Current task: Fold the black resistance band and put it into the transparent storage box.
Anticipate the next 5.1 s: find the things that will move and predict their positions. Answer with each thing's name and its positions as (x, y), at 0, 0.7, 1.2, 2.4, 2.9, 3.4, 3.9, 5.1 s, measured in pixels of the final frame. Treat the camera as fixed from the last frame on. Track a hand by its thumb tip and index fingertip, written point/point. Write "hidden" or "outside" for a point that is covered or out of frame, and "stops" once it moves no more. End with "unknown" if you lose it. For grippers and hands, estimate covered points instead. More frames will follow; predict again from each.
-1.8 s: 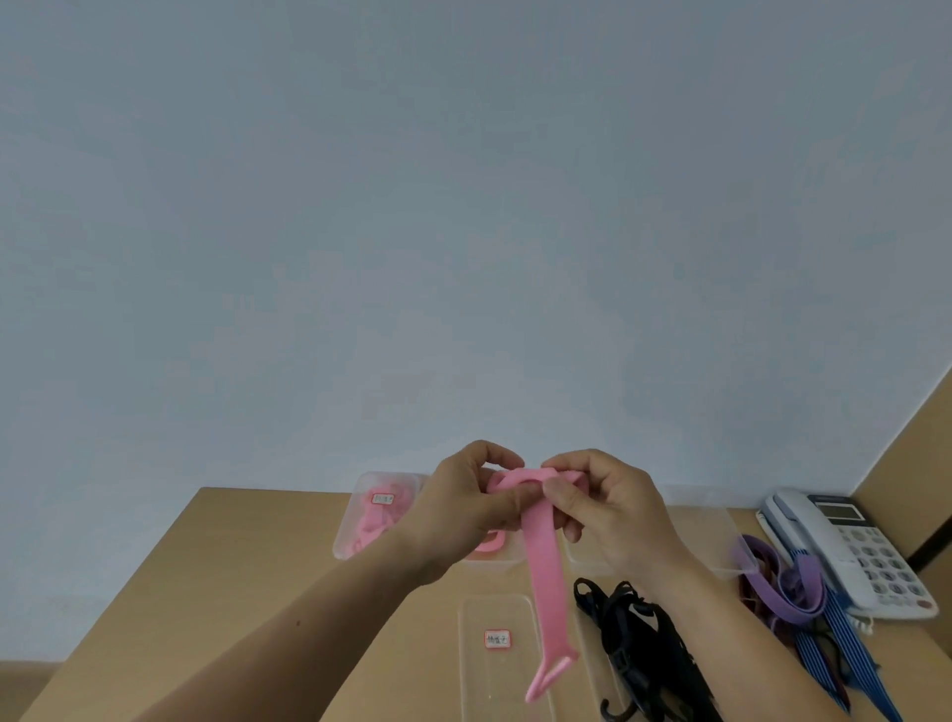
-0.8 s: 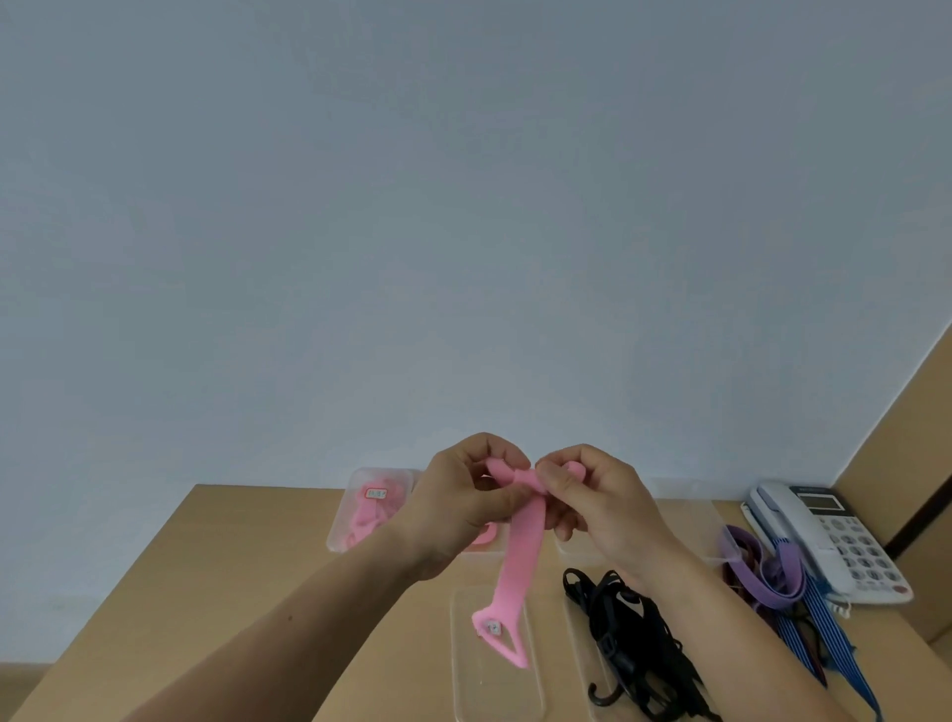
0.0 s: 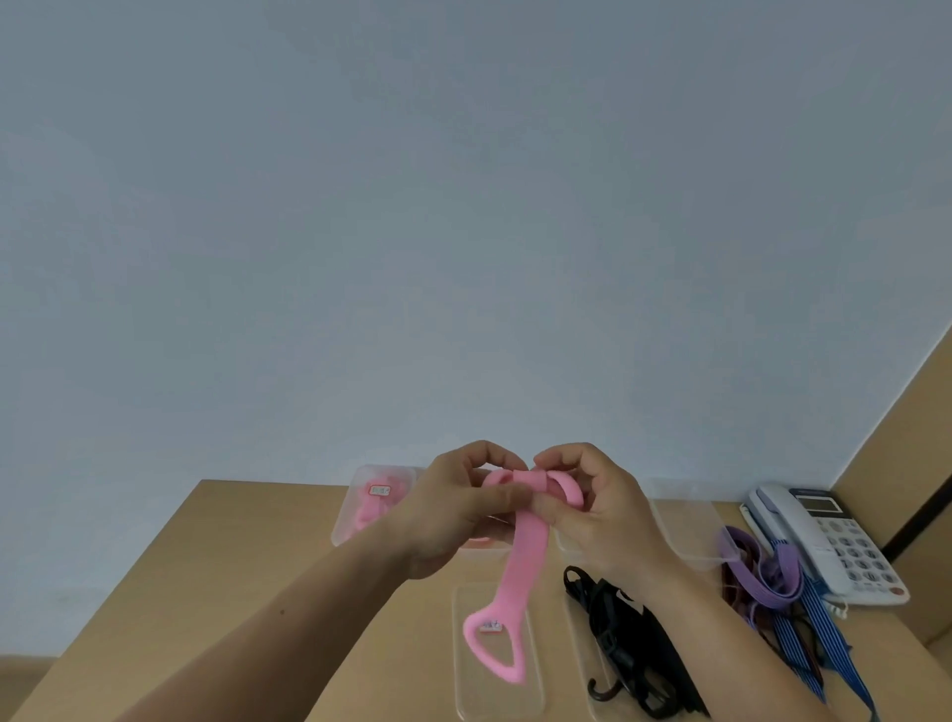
pink resistance band: (528, 536) (527, 525) (515, 518) (520, 504) (521, 497) (527, 502) (524, 513) (524, 505)
left hand: (529, 494)/(521, 482) (519, 477)/(503, 466) (519, 470)/(505, 459) (520, 473)/(511, 472) (520, 486)/(520, 458) (522, 494)/(512, 474) (523, 486)/(513, 465) (521, 487)/(519, 481)
right hand: (527, 495)/(537, 467) (520, 457)/(523, 454) (522, 483)/(522, 451) (520, 488)/(530, 449) (529, 452)/(521, 474) (526, 468)/(529, 460) (525, 491)/(529, 460) (518, 486)/(528, 457)

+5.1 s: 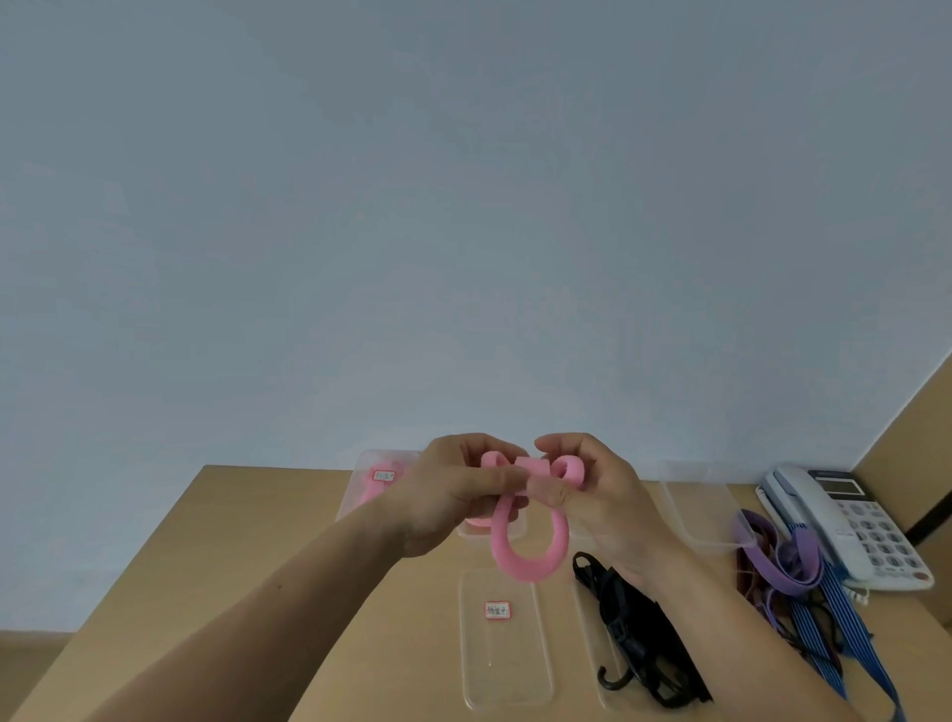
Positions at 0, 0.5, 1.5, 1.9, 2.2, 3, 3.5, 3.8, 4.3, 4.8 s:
pink resistance band: (531, 499) (530, 495) (527, 474) (524, 485) stops
left hand: (528, 480)/(526, 472) (530, 500)/(524, 445) (530, 487)/(524, 462) (520, 491)/(526, 493) (506, 475)/(528, 486) (508, 472)/(522, 482) (515, 482)/(516, 490) (519, 483)/(506, 471) (500, 479)/(513, 469) (501, 470)/(491, 469)
right hand: (525, 481)/(535, 447) (525, 470)/(531, 475) (543, 471)/(543, 445) (544, 472)/(538, 456) (556, 483)/(541, 464) (547, 471)/(554, 478) (518, 502)/(514, 455) (504, 502)/(509, 469) (528, 491)/(529, 463) (523, 483)/(527, 458)

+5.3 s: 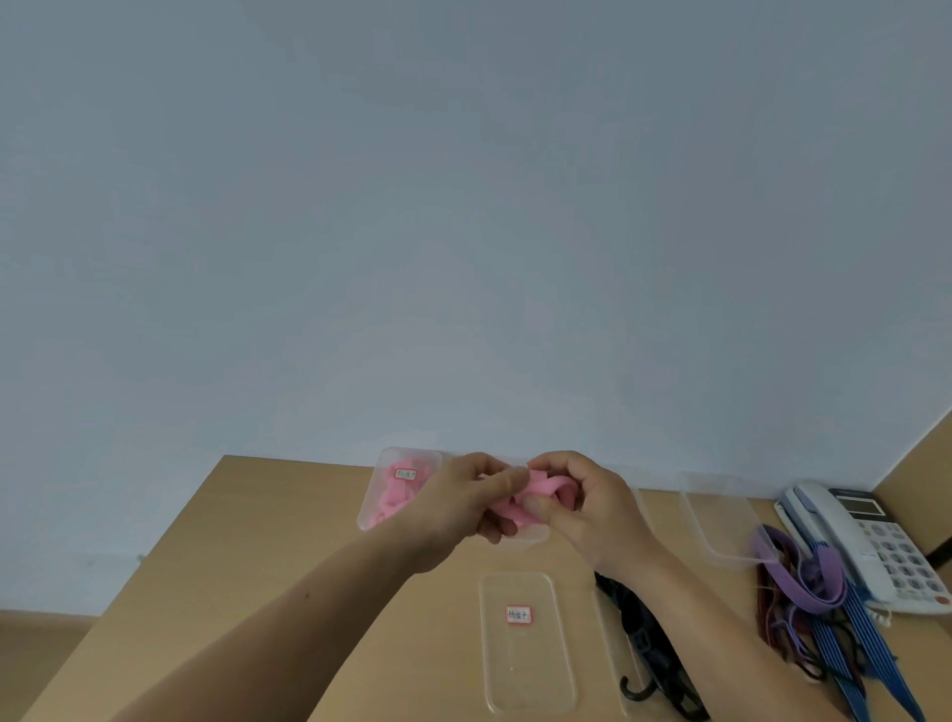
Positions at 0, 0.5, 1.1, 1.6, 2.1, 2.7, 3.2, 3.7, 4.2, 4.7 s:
pink resistance band: (537, 493) (487, 499) (509, 504) (500, 525) (511, 530) (512, 530) (512, 528) (516, 518) stops
left hand: (526, 473)/(522, 493) (471, 475)/(470, 490) (470, 500)/(468, 490) (476, 518)/(473, 503) (495, 515)/(493, 516) (503, 522)/(499, 530) (501, 513)/(506, 509) (498, 518)/(509, 499) (475, 608)/(486, 587) (468, 617)/(468, 594)
right hand: (524, 502)/(528, 470) (481, 520)/(486, 478) (535, 513)/(530, 492) (523, 543)/(515, 520) (517, 523)/(508, 504) (523, 524)/(520, 523) (524, 519)/(521, 517) (540, 519)/(532, 499) (514, 634)/(558, 624) (507, 644)/(560, 630)

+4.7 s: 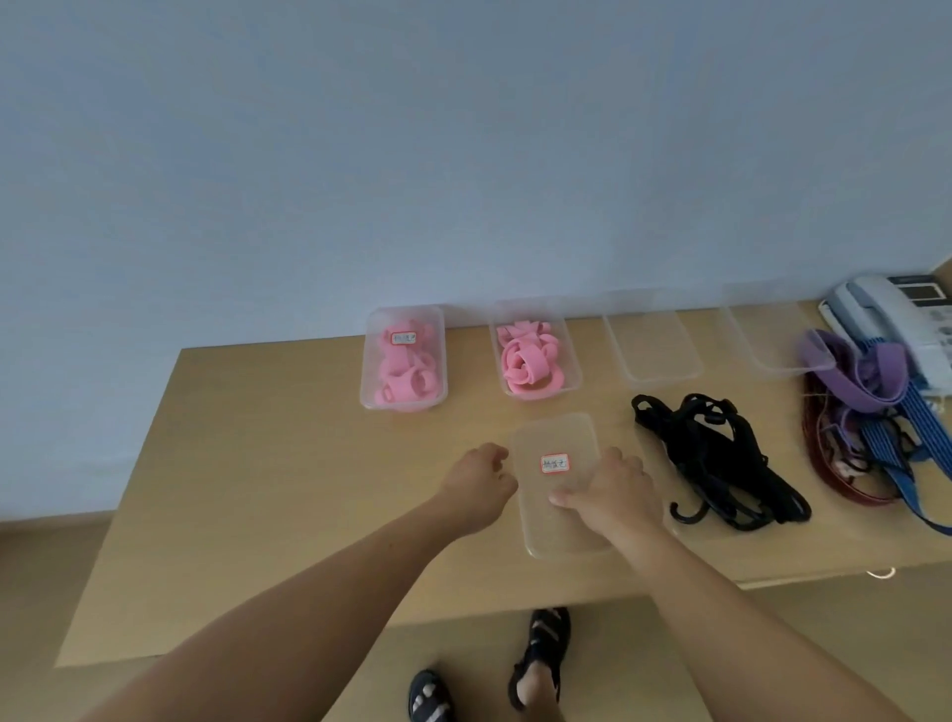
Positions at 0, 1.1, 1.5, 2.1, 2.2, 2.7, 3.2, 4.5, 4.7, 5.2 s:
clear plastic lid with label: (561, 482) (532, 348) (532, 351) (534, 356) (536, 354) (536, 354) (534, 353) stops
left hand: (506, 477)/(501, 452) (486, 339)/(491, 345) (486, 340)/(492, 354) (521, 352)/(511, 319) (534, 332)/(508, 313) (553, 337)/(520, 306) (549, 332)/(517, 306) (541, 344)/(521, 314) (538, 341)/(523, 313) (589, 360)/(591, 343)
right hand: (551, 493)/(602, 470) (551, 313)/(559, 329) (553, 310)/(561, 324) (558, 322)/(563, 329) (554, 319)/(562, 330) (561, 293)/(566, 312) (555, 331)/(558, 346) (566, 379)/(564, 387) (565, 379)/(564, 387) (651, 379)/(650, 364)

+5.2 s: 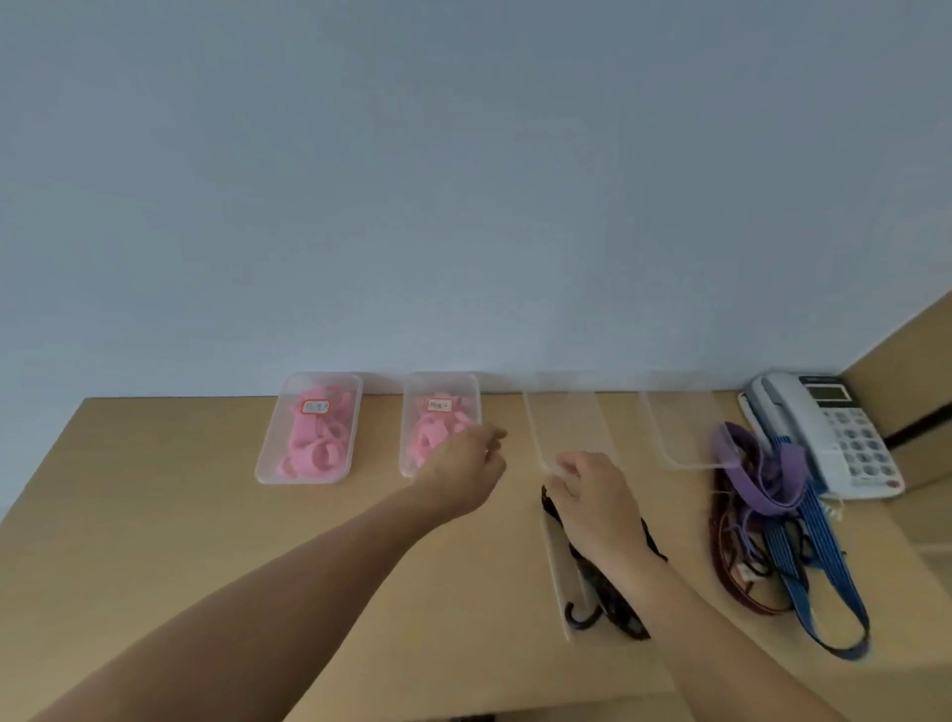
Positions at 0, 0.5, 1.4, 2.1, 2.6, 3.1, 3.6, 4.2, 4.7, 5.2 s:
black resistance band with hooks: (607, 587) (607, 587) (646, 539) (672, 521) (729, 491) (751, 477) (748, 470) (733, 472) (731, 480) (724, 492)
left hand: (493, 449)/(501, 429) (594, 508)/(595, 478) (656, 543)/(632, 464) (775, 402)/(747, 408) (783, 405)/(740, 392) (821, 310)/(830, 324) (772, 316)/(777, 315) (824, 340)/(784, 275) (771, 345)/(773, 344) (668, 353)/(725, 337)
right hand: (552, 474)/(556, 457) (642, 557)/(654, 552) (720, 463)/(739, 492) (883, 337)/(821, 300) (851, 343)/(847, 326) (846, 301)/(823, 327) (849, 279)/(793, 330) (855, 290)/(786, 341) (807, 311)/(760, 353) (793, 311)/(730, 362)

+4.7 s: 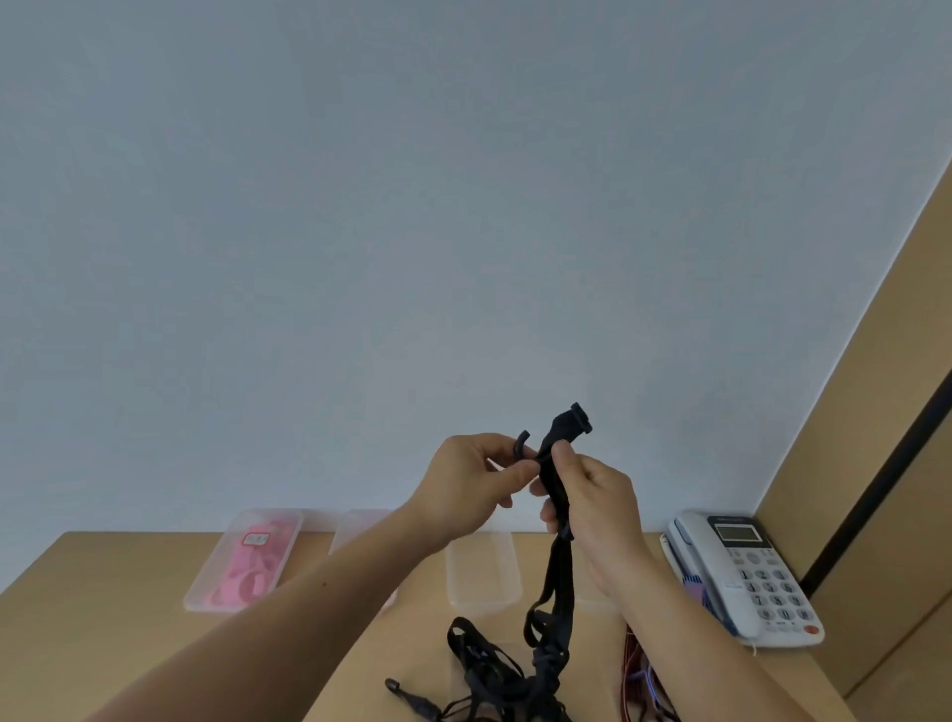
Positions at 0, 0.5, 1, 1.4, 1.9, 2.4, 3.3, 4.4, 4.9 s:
black resistance band with hooks: (555, 588) (558, 602) (549, 603) (560, 610) (545, 614) (543, 611) (527, 595) (549, 604) (543, 601)
left hand: (532, 464)/(536, 463) (482, 474)/(515, 461) (525, 476)/(522, 496) (502, 474)/(503, 488) (479, 498)/(495, 498) (508, 476)/(523, 476) (512, 493)/(533, 491) (526, 490)/(519, 471) (488, 489)/(510, 482)
right hand: (556, 441)/(530, 470) (556, 442)/(515, 478) (554, 443)/(521, 468) (543, 460)/(527, 493) (536, 460)/(513, 498) (528, 465)/(512, 498) (540, 461)/(514, 482) (539, 471)/(525, 521) (526, 471)/(508, 500)

